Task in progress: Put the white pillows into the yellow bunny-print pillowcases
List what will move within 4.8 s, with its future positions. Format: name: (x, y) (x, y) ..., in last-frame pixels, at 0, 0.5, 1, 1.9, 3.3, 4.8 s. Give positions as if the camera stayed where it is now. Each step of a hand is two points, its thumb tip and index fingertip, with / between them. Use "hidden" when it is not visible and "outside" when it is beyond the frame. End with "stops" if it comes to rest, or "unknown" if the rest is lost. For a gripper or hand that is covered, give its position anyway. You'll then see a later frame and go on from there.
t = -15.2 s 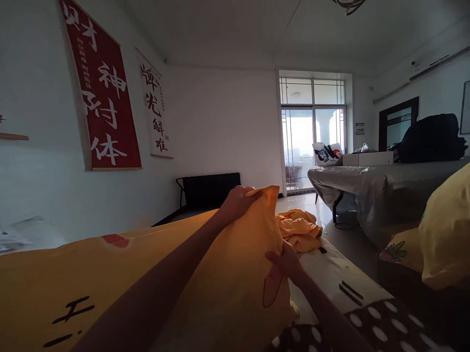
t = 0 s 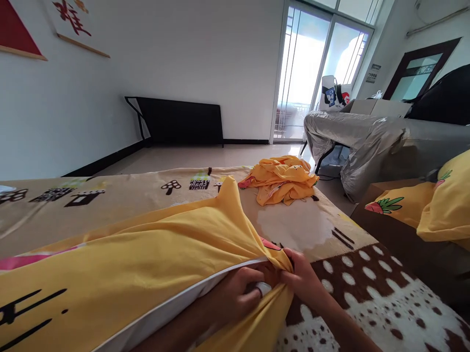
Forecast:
yellow bunny-print pillowcase: (143, 272) (147, 264) (145, 270) (150, 269) (159, 263) (162, 256)
white pillow: (165, 313) (170, 312) (174, 311) (185, 311) (193, 306) (219, 291)
right hand: (282, 278)/(276, 268) (284, 271)/(280, 262) (281, 275)/(275, 259) (276, 261)/(270, 256) (284, 263)/(284, 269) (293, 265)/(283, 260)

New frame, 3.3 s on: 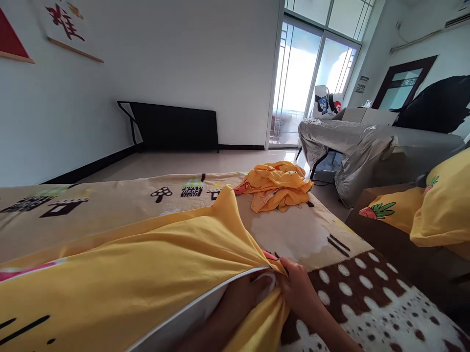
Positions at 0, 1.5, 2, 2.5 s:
yellow bunny-print pillowcase: (143, 279) (148, 270) (152, 268) (163, 259)
white pillow: (180, 328) (209, 309) (217, 301) (226, 293)
left hand: (270, 279)/(276, 271) (283, 276)/(286, 270) (272, 249)/(273, 245) (249, 187)/(252, 192)
right hand: (279, 274)/(280, 281) (289, 275)/(279, 271) (287, 271)/(277, 272) (284, 275)/(272, 274)

